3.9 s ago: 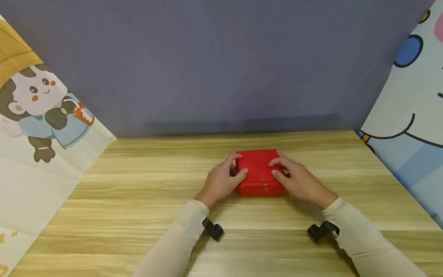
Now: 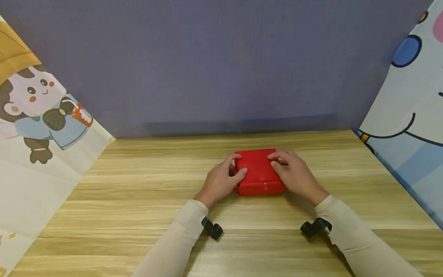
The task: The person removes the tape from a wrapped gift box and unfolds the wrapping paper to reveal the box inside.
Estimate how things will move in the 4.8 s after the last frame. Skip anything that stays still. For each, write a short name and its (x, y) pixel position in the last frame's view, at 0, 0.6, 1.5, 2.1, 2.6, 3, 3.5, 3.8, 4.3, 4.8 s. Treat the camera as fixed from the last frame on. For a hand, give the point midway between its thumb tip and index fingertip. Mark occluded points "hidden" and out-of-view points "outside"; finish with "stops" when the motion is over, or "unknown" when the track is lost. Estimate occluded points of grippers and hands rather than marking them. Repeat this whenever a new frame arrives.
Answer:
red glitter wrapping paper: (259, 172) (259, 172) (259, 172) (259, 172) (259, 172) (259, 172) (257, 193) stops
left hand: (247, 165) (240, 184) (245, 176) (245, 176) (246, 176) (244, 186) stops
right hand: (273, 163) (270, 188) (279, 178) (278, 173) (276, 179) (276, 187) (280, 183) (284, 182) (289, 182) (293, 184)

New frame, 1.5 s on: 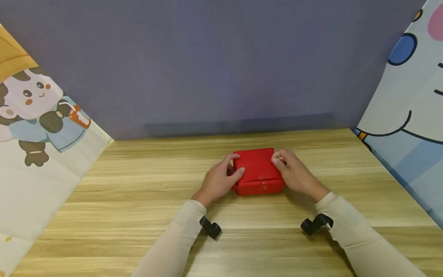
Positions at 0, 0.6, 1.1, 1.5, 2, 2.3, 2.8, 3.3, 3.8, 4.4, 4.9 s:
red glitter wrapping paper: (258, 171) (258, 171) (258, 171) (258, 171) (257, 181) stops
left hand: (244, 164) (245, 164) (245, 165) (243, 174) stops
right hand: (277, 163) (276, 159) (275, 165) (275, 173) (279, 169) (284, 167) (288, 167) (292, 169) (298, 168) (305, 169) (306, 170)

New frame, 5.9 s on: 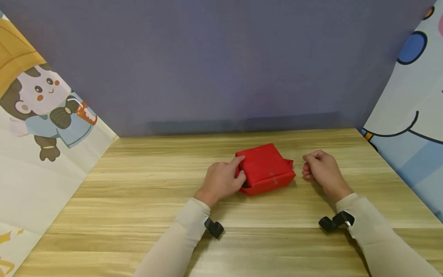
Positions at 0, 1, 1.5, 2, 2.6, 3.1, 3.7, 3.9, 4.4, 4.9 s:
red glitter wrapping paper: (265, 168) (266, 169) (269, 170) (269, 172) (269, 174) (266, 174) (266, 175) (266, 175) (263, 174) (255, 172)
left hand: (245, 165) (251, 172) (260, 180) (268, 187) (271, 183) (266, 179) (265, 176) (266, 173) (260, 169) (243, 164)
right hand: (308, 158) (298, 168) (301, 167) (300, 167) (293, 164) (284, 171) stops

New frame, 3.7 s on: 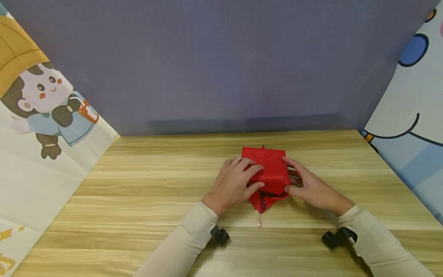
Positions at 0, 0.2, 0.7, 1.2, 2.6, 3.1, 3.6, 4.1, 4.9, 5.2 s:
red glitter wrapping paper: (267, 175) (267, 175) (263, 174) (256, 173) (239, 173) (239, 177) (238, 179) (245, 182) (244, 179) (240, 178)
left hand: (265, 176) (267, 173) (261, 169) (244, 165) (218, 180) (222, 186) (225, 190) (233, 194) (228, 191) (224, 187)
right hand: (285, 173) (286, 172) (286, 171) (286, 171) (286, 171) (290, 170) (284, 172) (268, 182) (282, 173) (296, 164)

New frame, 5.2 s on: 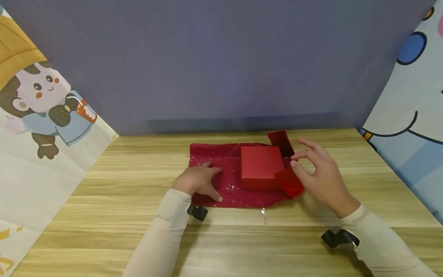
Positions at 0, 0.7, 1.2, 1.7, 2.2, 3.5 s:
red glitter wrapping paper: (239, 177) (255, 191) (257, 192) (259, 192) stops
right hand: (295, 162) (323, 157) (329, 159) (324, 172) (320, 183) (322, 189)

